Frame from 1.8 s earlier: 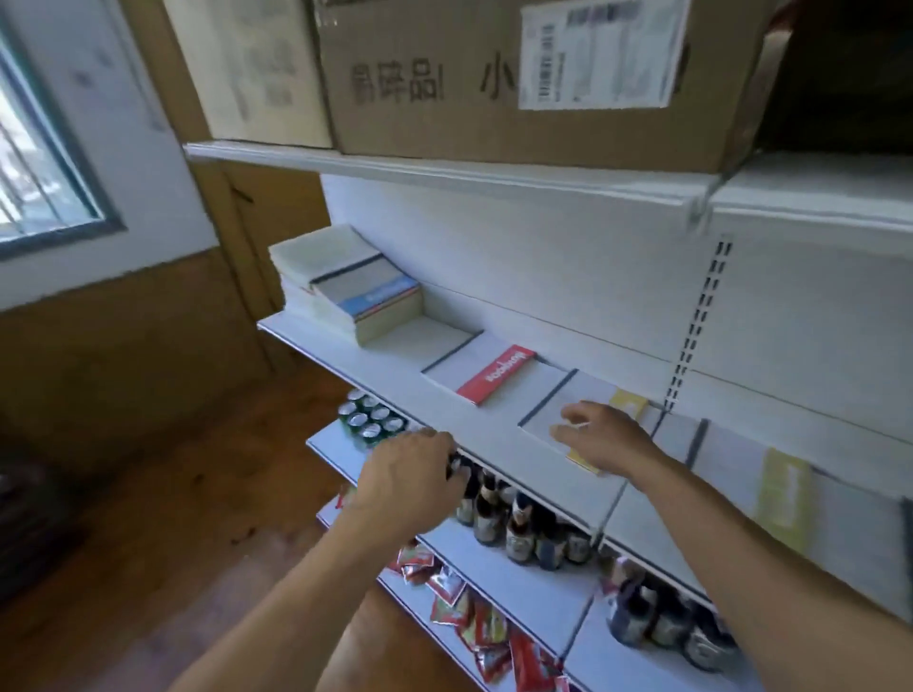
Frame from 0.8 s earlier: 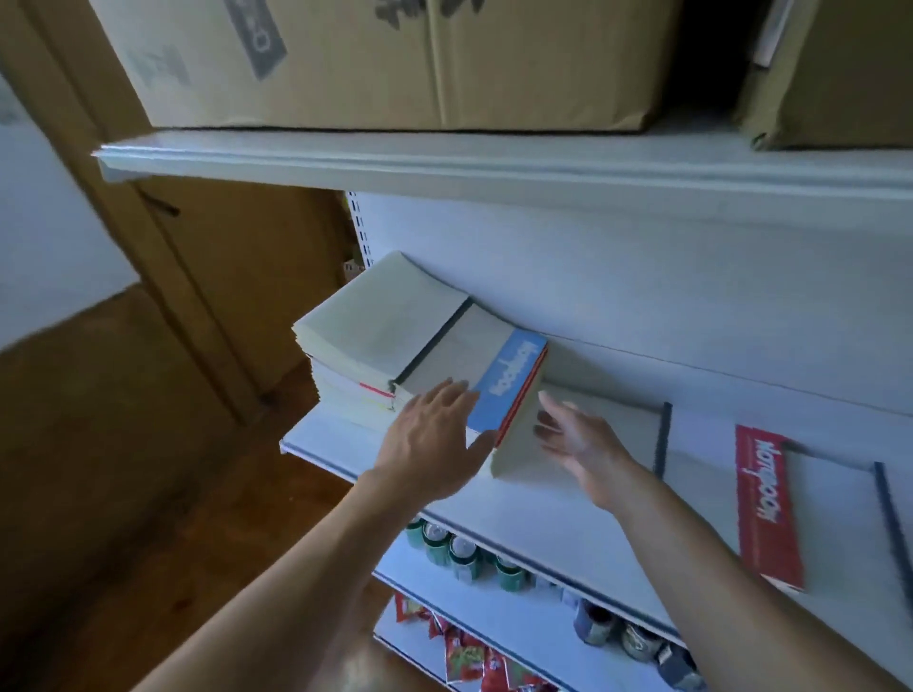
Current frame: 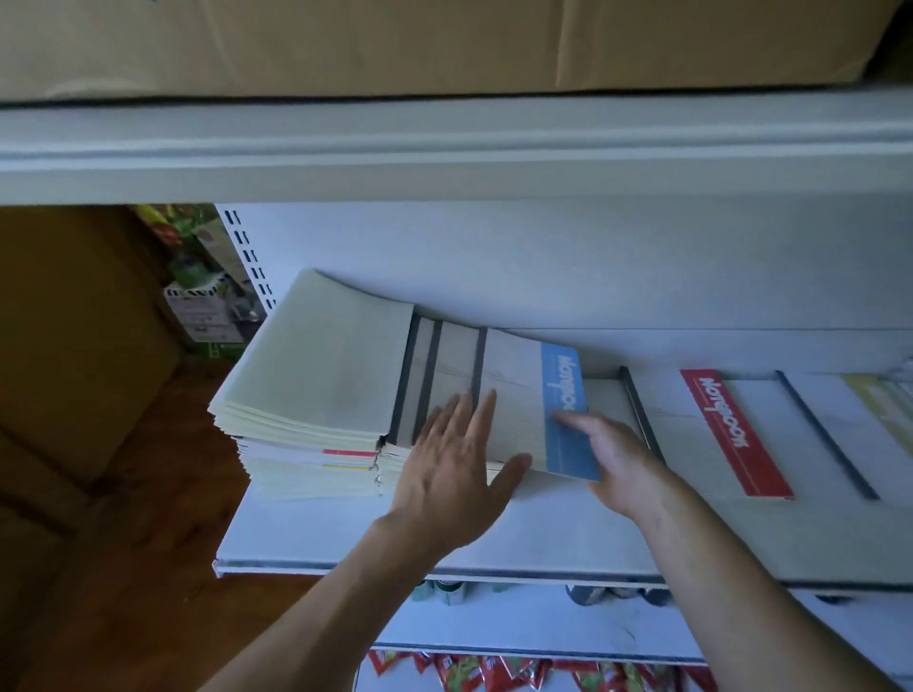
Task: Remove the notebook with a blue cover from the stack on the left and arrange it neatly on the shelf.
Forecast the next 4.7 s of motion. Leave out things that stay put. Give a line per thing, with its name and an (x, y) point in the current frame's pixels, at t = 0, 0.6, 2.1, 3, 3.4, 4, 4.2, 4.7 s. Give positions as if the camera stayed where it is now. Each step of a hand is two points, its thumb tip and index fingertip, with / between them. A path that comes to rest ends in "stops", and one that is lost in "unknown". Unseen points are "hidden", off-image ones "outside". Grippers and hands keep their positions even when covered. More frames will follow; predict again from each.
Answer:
blue-striped notebooks: (522, 402) (553, 385) (710, 436) (717, 432) (708, 430) (698, 429) stops
red-striped notebook: hidden hidden (480, 392) (480, 392) (480, 392) (480, 392) (480, 392) (518, 405)
left hand: (529, 457)/(490, 382) (526, 387)/(467, 328) (695, 429)/(672, 410) (729, 494)/(701, 424) (728, 490)/(656, 421) (678, 452)/(649, 415) (559, 436)/(533, 401) (521, 457)/(473, 394)
right hand: (545, 414)/(543, 413) (578, 409)/(573, 390) (763, 437)/(753, 429) (761, 504)/(756, 433) (754, 495)/(749, 432) (703, 411)/(692, 387) (576, 385)/(569, 386) (534, 403)/(527, 404)

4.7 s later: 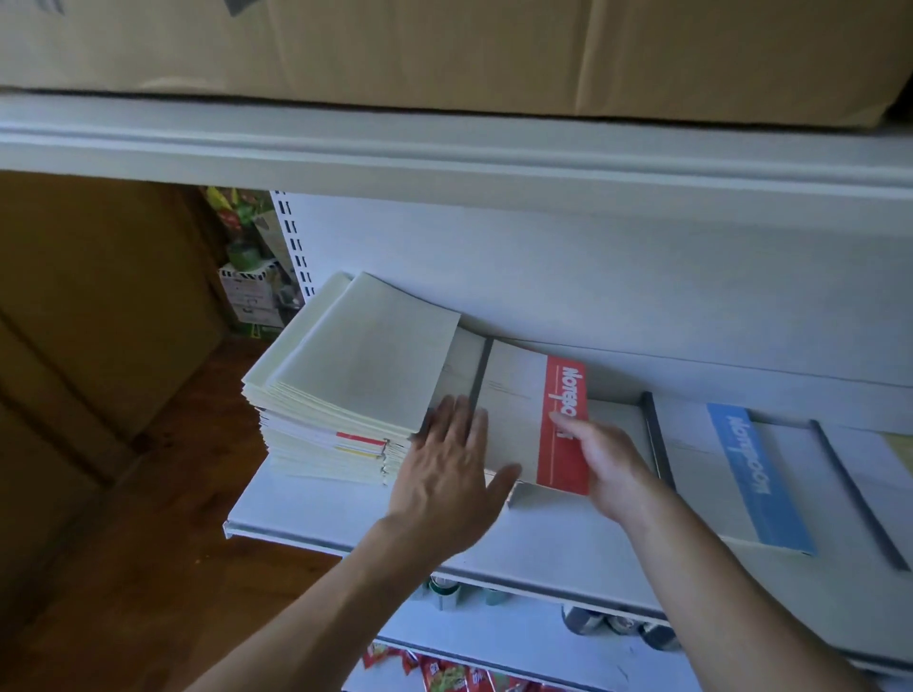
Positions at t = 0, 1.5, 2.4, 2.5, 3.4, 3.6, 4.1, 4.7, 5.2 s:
red-striped notebook: (528, 415) (834, 478) outside outside outside outside outside stops
yellow-striped notebooks: hidden (431, 388) (431, 388) (431, 388) (431, 388) (431, 388) (431, 388) (431, 388) (498, 403)
left hand: (521, 465)/(485, 398) (791, 481)/(806, 442) outside outside/(910, 456) outside outside outside (610, 479)/(575, 425) (551, 487)/(519, 428)
right hand: (546, 417)/(539, 417) (879, 483)/(885, 462) outside outside outside outside outside (661, 461)/(634, 456) (543, 423)/(534, 427)

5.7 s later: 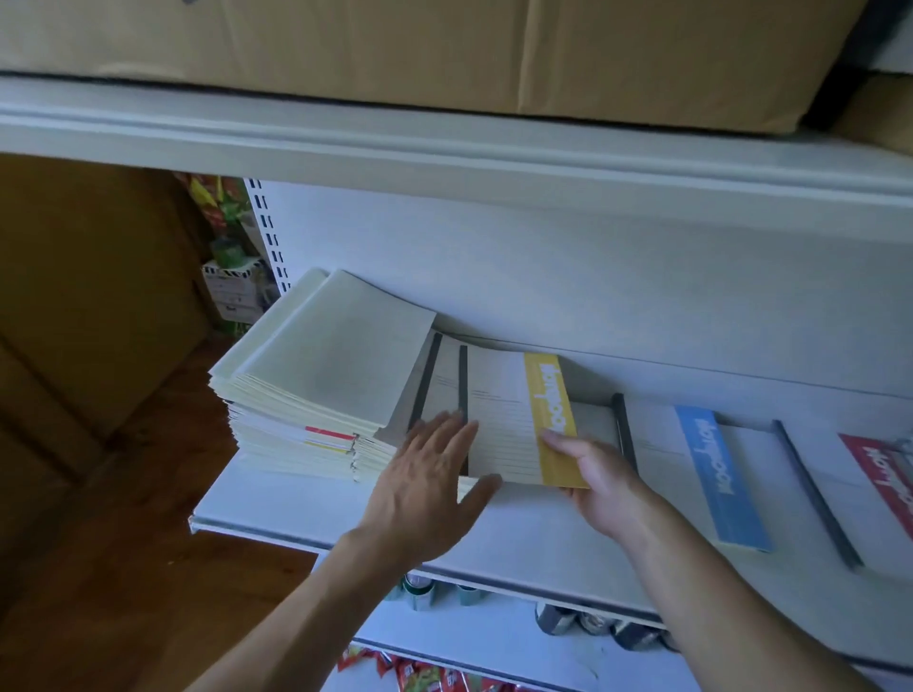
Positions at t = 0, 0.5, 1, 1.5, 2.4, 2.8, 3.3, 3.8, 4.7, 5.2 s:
yellow-striped notebooks: (514, 415) (534, 398) (737, 454) outside outside outside outside outside outside outside
left hand: (498, 475)/(470, 424) (490, 411)/(446, 361) (721, 477)/(725, 454) outside outside outside outside outside (856, 514)/(809, 474) (510, 473)/(462, 411)
right hand: (536, 435)/(531, 429) (565, 423)/(551, 409) (783, 489)/(779, 463) outside outside outside outside outside (896, 465)/(860, 450) (551, 437)/(552, 448)

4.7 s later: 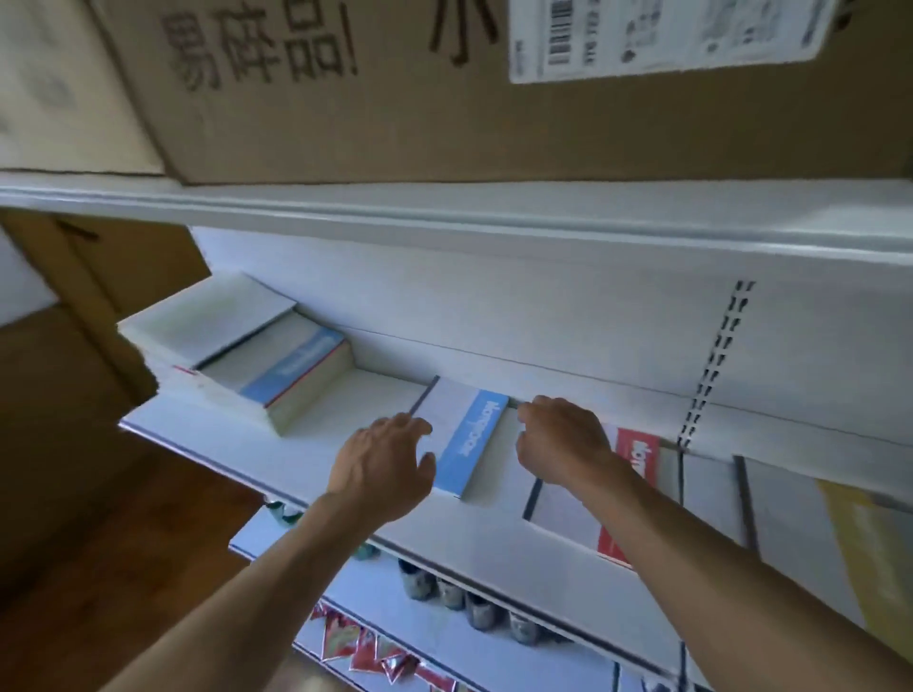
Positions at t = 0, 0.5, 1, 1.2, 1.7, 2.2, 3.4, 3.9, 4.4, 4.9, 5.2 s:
blue-striped notebooks: (274, 358) (274, 358) (310, 380) (325, 386) (343, 362) (423, 418) outside outside outside outside outside
left hand: (434, 444)/(433, 418) (247, 399)/(239, 359) (244, 407)/(264, 373) (239, 395)/(260, 360) (256, 353)/(265, 335) (359, 407)/(369, 385) outside outside outside outside outside
right hand: (530, 425)/(524, 415) (306, 386)/(319, 398) (301, 382)/(305, 379) (314, 391)/(322, 387) (318, 376)/(324, 370) (396, 428)/(417, 412) outside outside outside outside outside

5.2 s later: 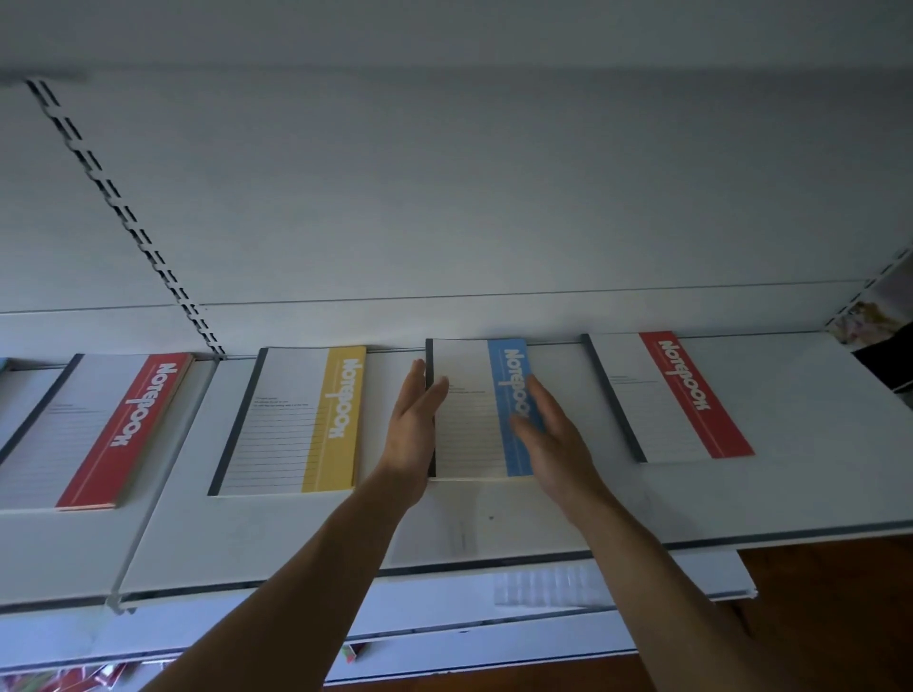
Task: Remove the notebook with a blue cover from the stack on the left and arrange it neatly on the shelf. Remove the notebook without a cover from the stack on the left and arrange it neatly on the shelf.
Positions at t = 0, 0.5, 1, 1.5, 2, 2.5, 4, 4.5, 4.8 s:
left hand: (449, 381)/(432, 358) (429, 393)/(422, 373) outside outside outside outside outside outside outside
right hand: (512, 408)/(525, 371) (508, 393)/(508, 368) outside/(21, 440) outside outside outside outside outside outside

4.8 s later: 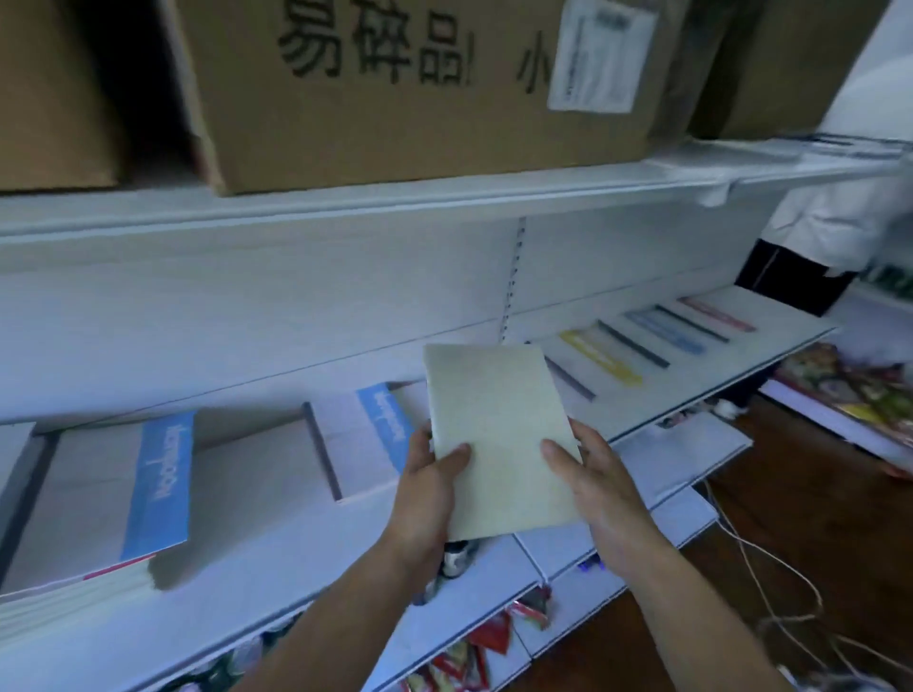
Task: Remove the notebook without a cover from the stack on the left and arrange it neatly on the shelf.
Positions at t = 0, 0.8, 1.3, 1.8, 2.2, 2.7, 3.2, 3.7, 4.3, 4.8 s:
coverless cream notebooks: (501, 438) (825, 388) (845, 318) (779, 299) (766, 300) (766, 299) (774, 290) hidden hidden hidden
left hand: (465, 447)/(459, 420) (788, 386)/(792, 377) (818, 317)/(820, 309) (799, 290)/(756, 299) (779, 299)/(742, 295) (776, 298)/(742, 294) (773, 288)/(760, 288) (734, 397)/(702, 403) (504, 652)/(451, 670) outside
right hand: (544, 440)/(544, 417) (867, 393)/(869, 383) (874, 321)/(875, 314) (791, 298)/(781, 295) (781, 293)/(768, 290) (783, 297)/(770, 285) (759, 286)/(746, 281) (671, 354)/(643, 345) (441, 530)/(396, 521) (54, 530)/(59, 514)

